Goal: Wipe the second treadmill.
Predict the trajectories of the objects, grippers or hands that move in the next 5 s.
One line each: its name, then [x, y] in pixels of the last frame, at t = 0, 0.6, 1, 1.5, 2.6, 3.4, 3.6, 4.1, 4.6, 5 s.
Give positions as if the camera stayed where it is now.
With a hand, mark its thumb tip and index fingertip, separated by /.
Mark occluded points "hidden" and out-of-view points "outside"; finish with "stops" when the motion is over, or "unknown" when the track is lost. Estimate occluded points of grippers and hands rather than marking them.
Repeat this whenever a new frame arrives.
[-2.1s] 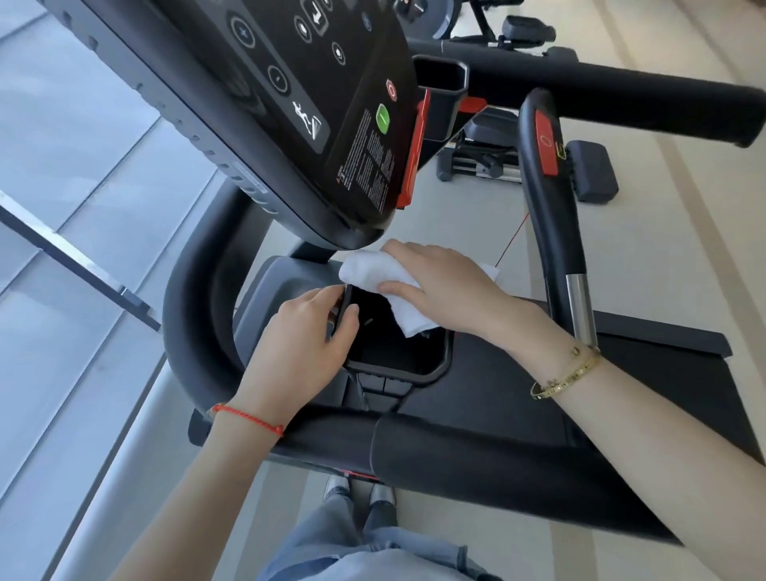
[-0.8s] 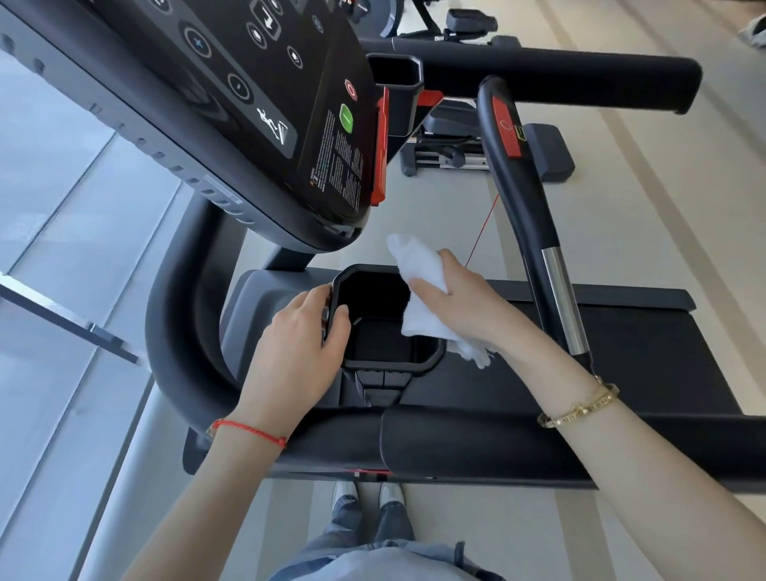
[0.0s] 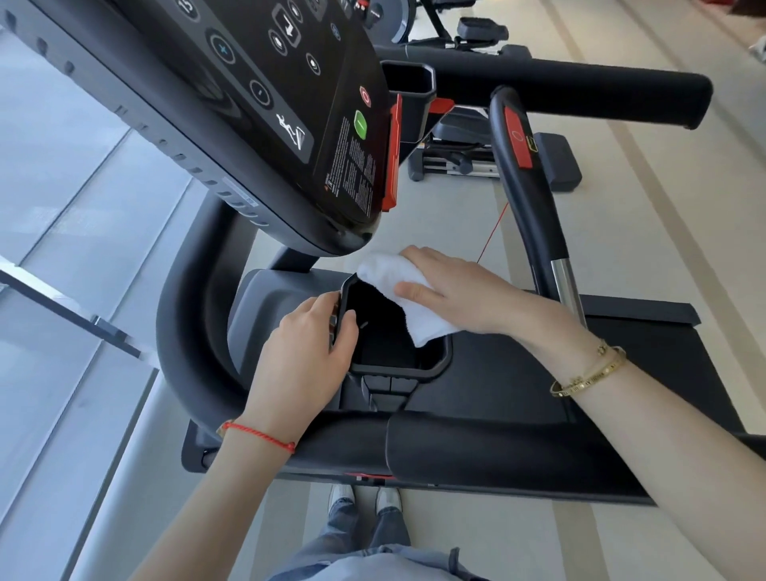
white cleaning cloth: [407, 291] [407, 291] [423, 302] [437, 327] [438, 326] [417, 285] [422, 290] [434, 300] [379, 305] [381, 320]
left hand: [351, 309]/[348, 299] [350, 309]/[348, 299] [350, 310]/[347, 303] [351, 308]/[348, 306] [349, 309]/[346, 312] [350, 310]/[347, 301] [351, 307]/[348, 303] [349, 311]/[343, 324] [341, 328]/[347, 316] [312, 341]/[335, 294]
right hand: [395, 282]/[400, 271] [392, 275]/[407, 278] [414, 284]/[433, 288] [424, 312]/[448, 317] [423, 309]/[447, 312] [397, 281]/[421, 283] [402, 279]/[424, 284] [422, 286]/[438, 286] [377, 342]/[387, 298] [385, 338]/[382, 348]

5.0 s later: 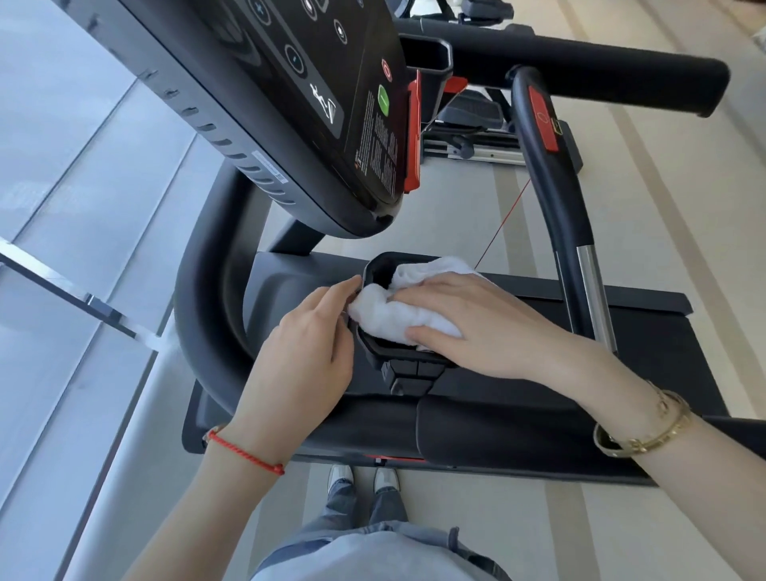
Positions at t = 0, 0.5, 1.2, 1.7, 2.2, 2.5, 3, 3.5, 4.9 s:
white cleaning cloth: [407, 304] [422, 302] [426, 304] [426, 306] [434, 309] [451, 315] [462, 316] [463, 309] [443, 288]
left hand: [337, 324]/[359, 277] [362, 301]/[368, 263] [365, 299]/[369, 265] [369, 292]/[373, 259] stops
right hand: [411, 322]/[408, 332] [398, 336]/[386, 315] [424, 317]/[430, 331] [409, 327]/[406, 334] [417, 324]/[412, 335] [443, 339]/[425, 317] [442, 333]/[434, 322] [452, 336]/[442, 323] [440, 287]/[435, 234]

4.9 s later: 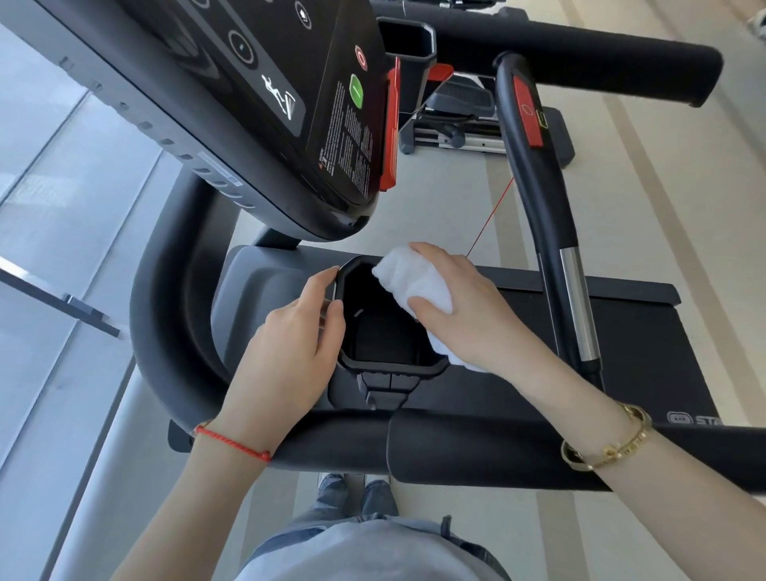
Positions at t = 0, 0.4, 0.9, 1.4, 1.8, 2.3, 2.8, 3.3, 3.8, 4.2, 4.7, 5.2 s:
white cleaning cloth: [421, 294] [410, 284] [420, 297] [424, 306] [428, 318] [427, 312] [382, 293] [432, 320] [426, 329] [385, 350] [370, 356] [395, 370]
left hand: [338, 303]/[342, 264] [339, 303]/[340, 274] [338, 302]/[339, 275] [339, 301]/[343, 275] [338, 302]/[343, 274] [338, 302]/[344, 283] [338, 303]/[343, 307] [338, 301]/[339, 311] [338, 303]/[344, 295] [315, 316]/[339, 285] [307, 331]/[334, 293] [311, 351]/[329, 329]
right hand: [418, 293]/[412, 236] [398, 281]/[382, 242] [408, 278]/[408, 251] [418, 287]/[428, 252] [421, 299]/[439, 270] [415, 296]/[434, 270] [357, 283]/[366, 257] [420, 306]/[448, 290] [413, 341]/[439, 285] [373, 372]/[372, 327] [351, 375]/[405, 370] [379, 407]/[390, 349]

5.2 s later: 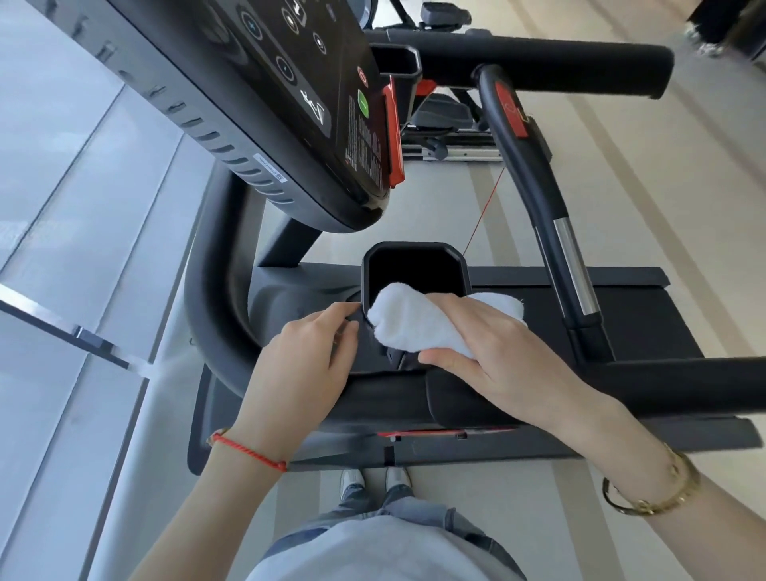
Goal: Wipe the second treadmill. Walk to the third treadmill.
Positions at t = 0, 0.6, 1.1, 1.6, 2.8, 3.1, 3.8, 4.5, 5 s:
white cleaning cloth: [429, 322] [442, 387] [513, 393] [642, 391] outside outside outside hidden hidden
left hand: [351, 321]/[362, 304] [361, 359]/[344, 400] [429, 394]/[435, 384] [554, 390]/[548, 373] outside outside outside unknown
right hand: [422, 349]/[420, 310] [446, 389]/[445, 370] [521, 389]/[517, 373] [665, 387]/[637, 363] outside outside outside unknown

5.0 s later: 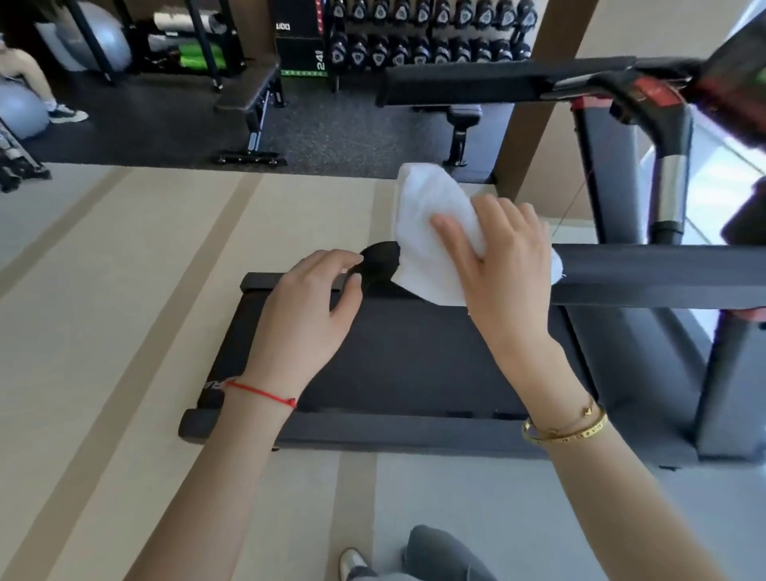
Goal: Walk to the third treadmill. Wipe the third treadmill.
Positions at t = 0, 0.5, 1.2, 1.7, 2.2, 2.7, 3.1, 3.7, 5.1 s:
white cleaning cloth: [443, 237] [475, 256] [460, 260] [471, 260] [467, 256] [464, 254] [462, 257] [458, 262] [512, 256]
left hand: [351, 274]/[358, 260] [405, 241]/[409, 234] [395, 240]/[401, 257] [398, 239]/[407, 243] [396, 238]/[404, 247] [397, 238]/[404, 246] [402, 233]/[405, 247] [394, 235]/[398, 256] [438, 231]/[433, 248]
right hand: [449, 210]/[476, 242] [475, 233]/[481, 248] [460, 231]/[483, 258] [470, 230]/[498, 258] [460, 225]/[502, 249] [457, 223]/[500, 244] [450, 221]/[485, 248] [438, 247]/[452, 245] [502, 229]/[520, 252]

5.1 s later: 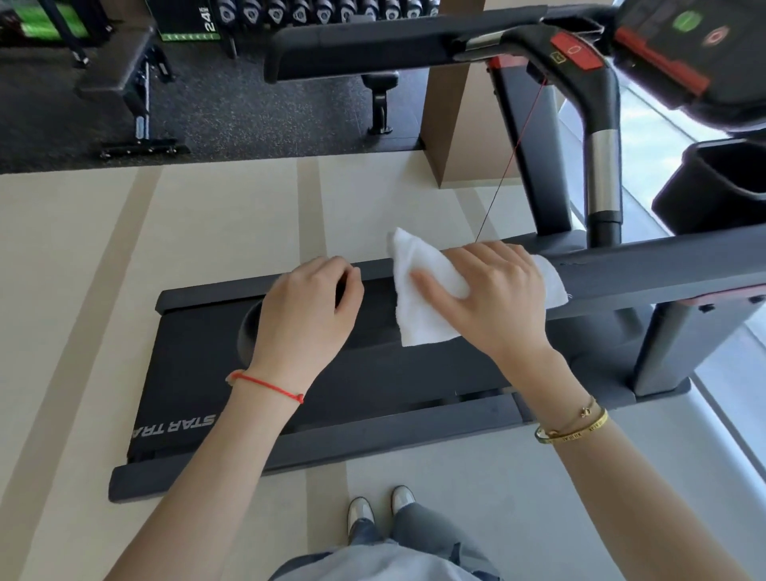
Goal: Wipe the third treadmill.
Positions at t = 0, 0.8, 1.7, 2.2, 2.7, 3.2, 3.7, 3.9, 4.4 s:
white cleaning cloth: [445, 287] [545, 272] [513, 274] [537, 269] [555, 278] [560, 280] [563, 279] [546, 279] [558, 275]
left hand: [349, 268]/[348, 287] [450, 249]/[439, 284] [433, 259]/[431, 283] [441, 251]/[432, 284] [447, 252]/[433, 283] [443, 254]/[434, 290] [441, 255]/[431, 298] [440, 256]/[431, 297] [445, 251]/[432, 284]
right hand: [428, 258]/[455, 277] [513, 244]/[553, 265] [484, 252]/[505, 273] [501, 250]/[528, 269] [537, 282]/[541, 252] [541, 272]/[559, 249] [544, 269]/[556, 250] [529, 260]/[540, 256] [531, 253]/[559, 268]

